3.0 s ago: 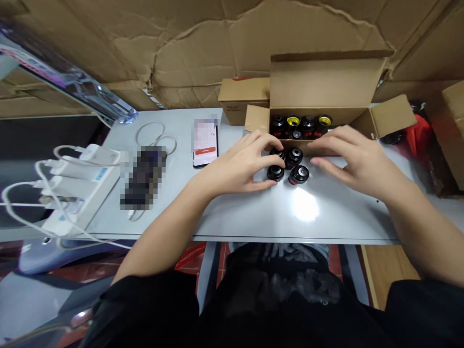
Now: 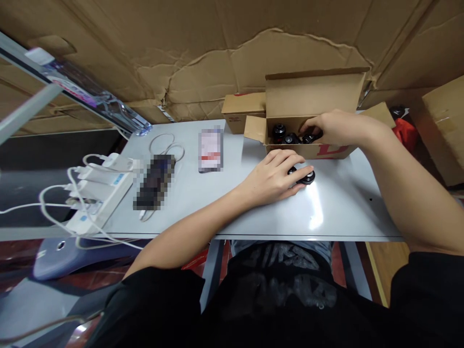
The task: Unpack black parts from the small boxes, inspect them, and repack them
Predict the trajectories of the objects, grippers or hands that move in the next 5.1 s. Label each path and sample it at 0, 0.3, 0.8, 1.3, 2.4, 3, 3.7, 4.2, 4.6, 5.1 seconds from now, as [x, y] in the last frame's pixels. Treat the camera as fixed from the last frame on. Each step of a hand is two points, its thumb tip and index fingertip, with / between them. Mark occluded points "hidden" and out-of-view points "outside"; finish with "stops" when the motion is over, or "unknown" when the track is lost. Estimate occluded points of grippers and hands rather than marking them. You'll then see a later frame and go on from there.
black cylindrical part with red button: [312, 133] [317, 126] [312, 152] hidden [306, 160] stops
black cylindrical part with red button: hidden hidden hidden hidden hidden hidden [333, 146] [319, 164] stops
left hand: [301, 179]/[310, 168] [293, 179]/[296, 151] [289, 178]/[289, 153] [291, 182]/[295, 162] [291, 185]/[299, 164] [295, 190]/[307, 166] [292, 184]/[294, 150] [292, 183]/[294, 154] [280, 142]/[282, 131] [284, 138]/[290, 136]
right hand: [311, 141]/[300, 138] [317, 135]/[302, 117] [313, 154]/[308, 155] unknown

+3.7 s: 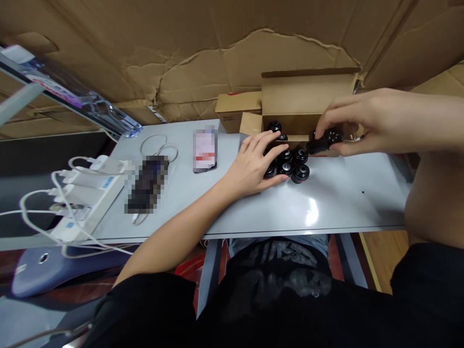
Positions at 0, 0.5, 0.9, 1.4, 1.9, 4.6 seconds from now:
black cylindrical part with red button: [326, 141] [312, 159] stops
black cylindrical part with red button: [322, 133] [322, 133] [322, 133] [314, 135] [322, 113] hidden
black cylindrical part with red button: [283, 135] [283, 135] [283, 135] [285, 135] hidden [346, 195]
black cylindrical part with red button: [275, 128] [275, 128] [275, 128] hidden hidden [332, 157]
left hand: [288, 180]/[288, 147] [288, 179]/[288, 151] [275, 139]/[276, 129] [278, 136]/[284, 134] [283, 135]/[280, 133] [339, 192]/[338, 191]
right hand: [328, 149]/[318, 144] [324, 149]/[311, 152] [337, 122]/[333, 131] [326, 140]/[317, 140] [328, 119]/[317, 114] [339, 143]/[332, 154]

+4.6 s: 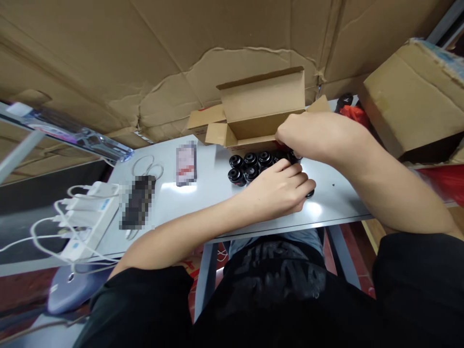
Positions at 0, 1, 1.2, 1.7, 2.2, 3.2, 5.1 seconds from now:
black cylindrical part with red button: [236, 176] [236, 176] [237, 176] [216, 160] [241, 122] [238, 123] hidden
black cylindrical part with red button: [307, 190] [303, 171] stops
left hand: [304, 189]/[305, 187] [234, 165]/[238, 146] [240, 185]/[239, 168] [217, 174]/[216, 155] [223, 135]/[228, 133] [230, 144]/[229, 143] [226, 138]/[229, 147]
right hand: [299, 140]/[295, 152] [269, 141]/[255, 149] [260, 151]/[254, 158] [217, 185]/[213, 155] [239, 144]/[239, 126] [234, 141]/[238, 123] unknown

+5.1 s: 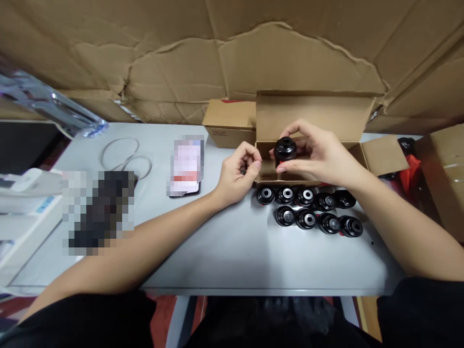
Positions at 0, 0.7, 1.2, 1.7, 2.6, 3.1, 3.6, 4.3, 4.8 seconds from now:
black cylindrical part with red button: hidden [285, 153] [291, 153] [297, 150] [293, 146] [294, 151] [288, 152] [268, 154] [269, 157]
left hand: [264, 160]/[257, 165] [266, 162]/[252, 162] [260, 161]/[247, 158] [297, 163]/[286, 127] [302, 151]/[282, 141] [298, 157]/[288, 144] [292, 157]/[289, 144] [272, 164]/[272, 152] [262, 123]/[264, 117]

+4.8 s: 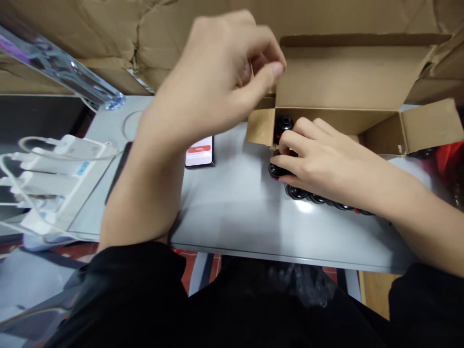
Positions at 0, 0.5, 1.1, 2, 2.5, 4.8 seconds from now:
black cylindrical part with red button: [278, 170] [282, 142] [308, 105] [298, 99] [300, 105] [307, 105]
left hand: [279, 79]/[281, 76] [309, 105]/[296, 57] [318, 139]/[306, 112] [312, 130]/[293, 91] [315, 141]/[289, 100] [320, 134]/[302, 103]
right hand: [284, 168]/[276, 171] [293, 150]/[282, 131] [309, 122]/[311, 86] unknown

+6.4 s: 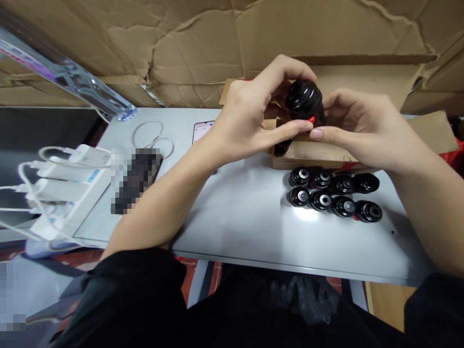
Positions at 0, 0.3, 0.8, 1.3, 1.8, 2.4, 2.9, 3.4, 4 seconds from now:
black cylindrical part with red button: [305, 102] [299, 116] [299, 120] [303, 131] [284, 155] stops
black cylindrical part with red button: [299, 197] [299, 197] [299, 197] [299, 197] [299, 197] [299, 197] [306, 119] [308, 118] [309, 125]
left hand: [312, 123]/[309, 96] [308, 128]/[305, 106] [295, 138]/[298, 117] [293, 120]/[292, 96] [279, 131]/[278, 138] [289, 196]/[298, 193] [309, 162]/[289, 113] [306, 139]/[292, 112] [308, 136]/[283, 116]
right hand: [300, 141]/[304, 124] [298, 145]/[310, 119] [301, 136]/[310, 114] [297, 137]/[301, 117] [287, 164]/[279, 154] [296, 145]/[300, 151] [303, 142]/[289, 129] [305, 124]/[292, 125] [300, 139]/[296, 130]

